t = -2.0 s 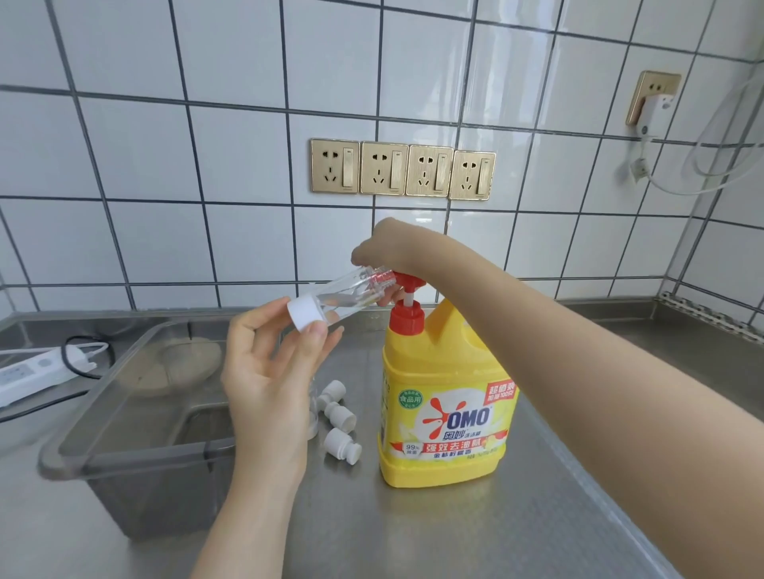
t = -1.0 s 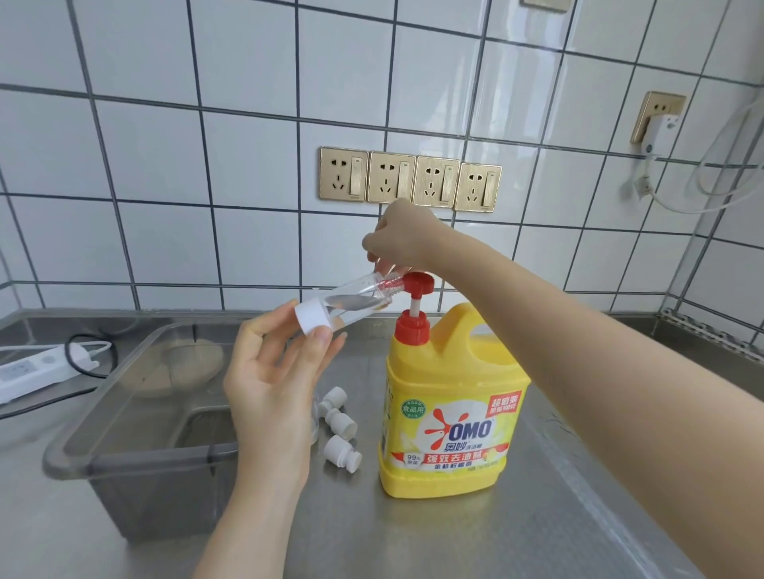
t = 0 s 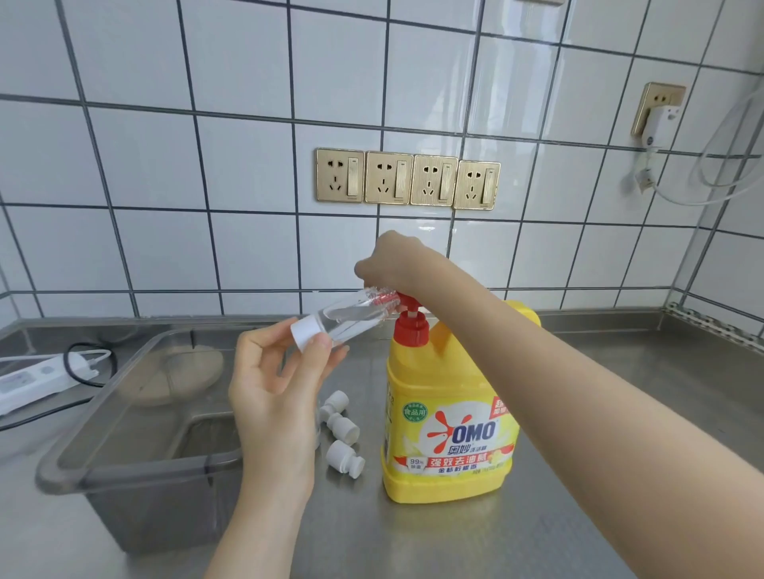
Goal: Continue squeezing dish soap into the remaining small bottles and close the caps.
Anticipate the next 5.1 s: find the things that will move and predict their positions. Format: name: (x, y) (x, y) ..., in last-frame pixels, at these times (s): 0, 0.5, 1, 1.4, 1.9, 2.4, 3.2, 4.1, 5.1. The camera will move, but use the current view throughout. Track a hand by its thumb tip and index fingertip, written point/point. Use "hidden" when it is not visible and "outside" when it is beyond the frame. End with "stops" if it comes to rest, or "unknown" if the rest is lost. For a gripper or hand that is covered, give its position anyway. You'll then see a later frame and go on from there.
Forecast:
small clear bottle with white base: (343, 319) (344, 306) (344, 326) (343, 313) (343, 309) (341, 333) (337, 317) (351, 349) (356, 351)
red pump head of the dish soap jug: (408, 302) (414, 285) (409, 307) (411, 293) (414, 285) (406, 308) (413, 281) (407, 304) (411, 288)
left hand: (321, 334)/(304, 330) (319, 332)/(303, 314) (319, 339)/(307, 338) (319, 334)/(307, 324) (317, 332)/(305, 313) (318, 354)/(309, 340) (318, 341)/(311, 324) (355, 363)/(337, 354) (376, 359)/(359, 322)
right hand: (373, 268)/(383, 274) (377, 250)/(378, 262) (381, 276)/(390, 278) (376, 254)/(383, 263) (379, 249)/(376, 258) (375, 275)/(384, 276) (378, 246)/(374, 253) (384, 278)/(390, 277) (379, 252)/(377, 263)

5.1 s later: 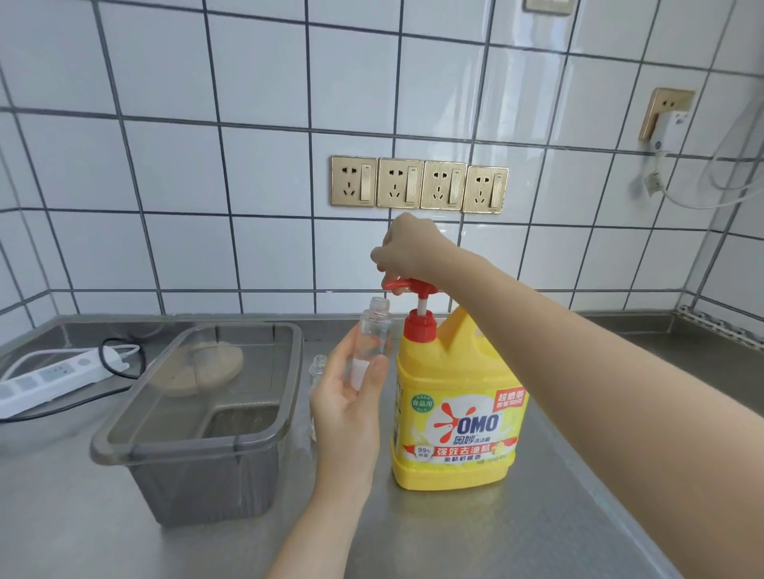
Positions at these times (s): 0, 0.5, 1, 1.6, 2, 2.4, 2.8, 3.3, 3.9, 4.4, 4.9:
small clear bottle with white base: (369, 344) (362, 393) (312, 526) (292, 530) (303, 537) (316, 544) (320, 545) (324, 546) (326, 549) (325, 549) (329, 561)
white bottle cap: (361, 449) (361, 449) (361, 449) (358, 442) (356, 435) (350, 481) (349, 511) (349, 515) (355, 508) (354, 505) (352, 500)
left hand: (387, 351)/(371, 317) (380, 411)/(365, 375) (324, 544)/(315, 505) (304, 543)/(284, 504) (316, 551)/(305, 506) (328, 555)/(321, 509) (332, 556)/(325, 510) (336, 562)/(327, 508) (337, 566)/(328, 508) (338, 559)/(330, 514) (341, 576)/(332, 520)
right hand: (390, 252)/(388, 263) (386, 211)/(375, 231) (359, 433)/(361, 432) (346, 468)/(336, 432) (361, 453)/(334, 420) (360, 484)/(321, 470) (308, 490)/(378, 500) (321, 482)/(364, 503) (329, 468)/(361, 473) (330, 464)/(374, 484) (323, 505)/(372, 496)

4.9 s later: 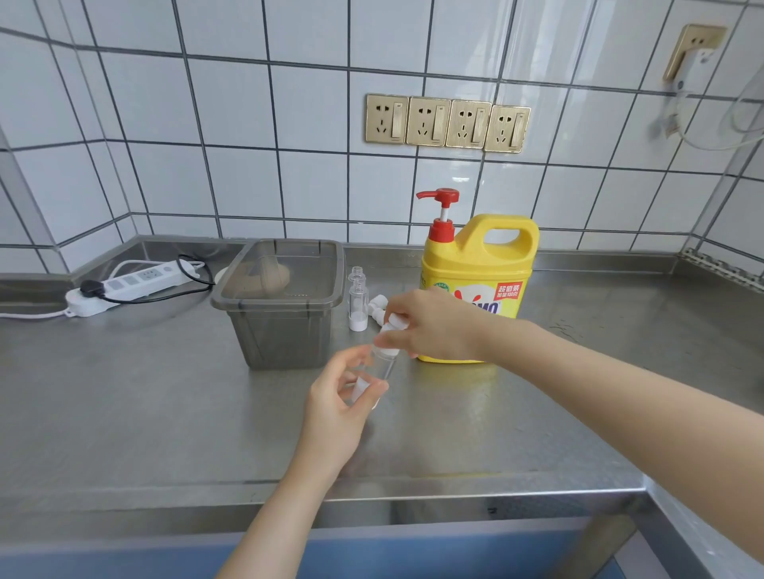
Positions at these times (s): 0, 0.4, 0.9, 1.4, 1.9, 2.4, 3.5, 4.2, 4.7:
small clear bottle with white base: (375, 371) (396, 368) (531, 363) (525, 321) (518, 309) stops
white bottle cap: (392, 333) (401, 328) (540, 326) (531, 294) (523, 283) (529, 281) (529, 281) (529, 281) hidden
small clear bottle with white base: (358, 304) (358, 304) (358, 304) (358, 304) (360, 299) (375, 307) (395, 222) (389, 210) (391, 212)
left hand: (382, 385)/(375, 354) (406, 380)/(390, 355) (404, 359)/(394, 334) (373, 321)/(344, 304) (363, 310)/(349, 303) (387, 325)/(372, 317) (400, 230)/(391, 203) (376, 218)/(365, 208) (372, 232)/(354, 204)
right hand: (372, 336)/(404, 336) (395, 349)/(402, 344) (530, 340)/(537, 337) (528, 304)/(535, 299) (513, 298)/(527, 293) (545, 302)/(539, 294) (435, 179)/(435, 198) (434, 127)/(420, 177) (416, 193)/(416, 216)

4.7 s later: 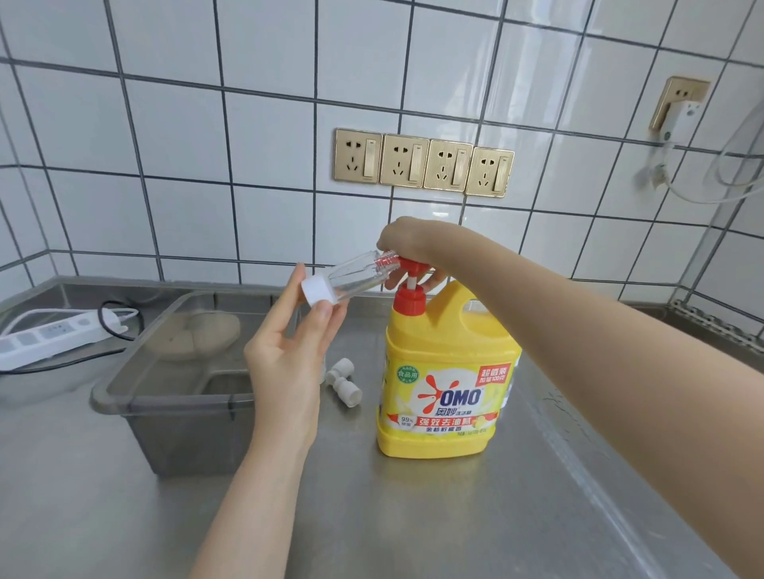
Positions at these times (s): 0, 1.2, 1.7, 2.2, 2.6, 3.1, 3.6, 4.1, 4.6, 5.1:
small clear bottle with white base: (350, 277) (352, 274) (352, 289) (353, 273) (354, 273) (346, 293) (352, 273) (352, 282) (349, 280) (352, 272)
red pump head of the dish soap jug: (412, 265) (418, 259) (413, 278) (416, 256) (416, 259) (403, 283) (415, 258) (413, 272) (412, 268) (415, 258)
left hand: (324, 303)/(302, 266) (318, 307)/(301, 263) (328, 313)/(308, 276) (327, 301)/(308, 267) (327, 302)/(311, 269) (320, 312)/(308, 286) (323, 298)/(306, 262) (326, 306)/(311, 273) (319, 307)/(305, 272) (317, 305)/(311, 268)
right hand: (385, 247)/(385, 275) (383, 234)/(384, 248) (387, 253)/(394, 257) (387, 224)/(379, 236) (386, 230)/(395, 231) (382, 256)/(390, 254) (386, 227)/(384, 234) (387, 258)/(393, 266) (395, 241)/(400, 249) (391, 226)/(399, 229)

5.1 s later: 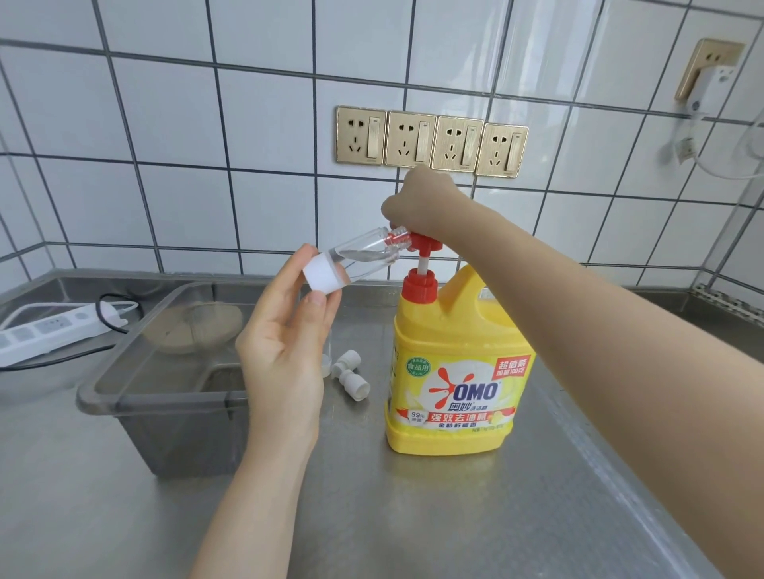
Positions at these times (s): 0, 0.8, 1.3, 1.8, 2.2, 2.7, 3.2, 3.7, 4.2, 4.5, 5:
small clear bottle with white base: (356, 257) (353, 268) (355, 257) (353, 276) (353, 259) (356, 263) (351, 285) (351, 301) (356, 297) (362, 303) (361, 296)
red pump head of the dish soap jug: (424, 242) (419, 257) (425, 242) (417, 265) (420, 243) (425, 243) (418, 259) (416, 267) (418, 256) (416, 262) (422, 243)
left hand: (318, 293)/(311, 252) (316, 298)/(310, 261) (316, 291)/(306, 251) (323, 302)/(315, 271) (318, 293)/(307, 254) (322, 299)/(313, 259) (343, 312)/(318, 294) (356, 325)/(327, 281) (362, 320)/(347, 280) (369, 329)/(357, 296) (378, 314)/(363, 286)
right hand: (398, 207)/(407, 210) (403, 225)/(407, 232) (402, 207)/(412, 208) (405, 232)/(410, 235) (403, 207)/(408, 210) (395, 209)/(403, 216) (402, 229)/(406, 233) (400, 236)/(402, 235) (400, 225)/(401, 231) (403, 230)/(403, 232) (400, 203)/(402, 208)

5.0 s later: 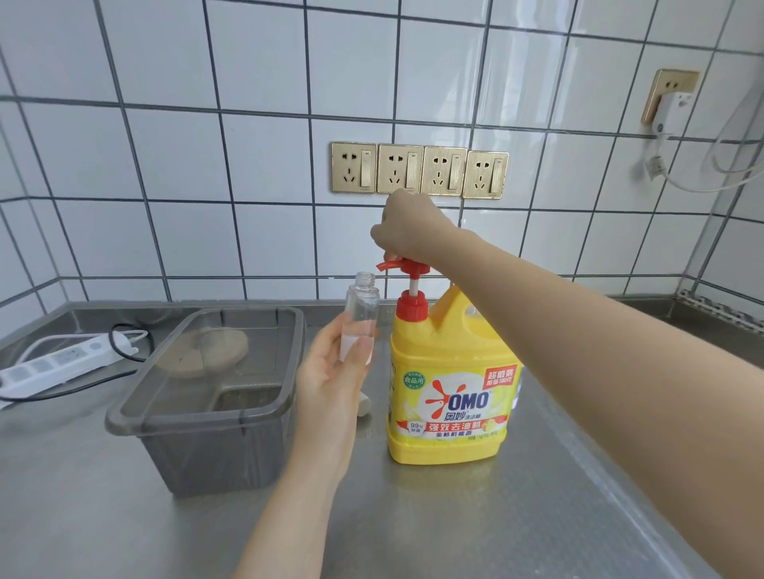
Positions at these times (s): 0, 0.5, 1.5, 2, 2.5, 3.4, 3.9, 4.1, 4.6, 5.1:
small clear bottle with white base: (359, 318) (332, 403) (317, 482) (312, 485) (323, 497) (324, 520) (327, 519) (326, 519) (328, 511) (329, 512)
white bottle cap: (363, 405) (363, 405) hidden hidden (380, 421) (361, 471) (364, 477) stops
left hand: (375, 333)/(360, 308) (349, 426)/(336, 390) (329, 512)/(325, 464) (325, 511)/(322, 468) (338, 519)/(334, 472) (346, 536)/(347, 488) (349, 529)/(346, 494) (350, 533)/(348, 487) stops
right hand: (391, 231)/(393, 236) (384, 217)/(368, 211) (344, 412)/(352, 383) (337, 429)/(326, 402) (354, 426)/(365, 406) (342, 474)/(369, 466) (343, 456)/(387, 481) (360, 474)/(364, 461) (341, 475)/(381, 484) (349, 481)/(379, 480)

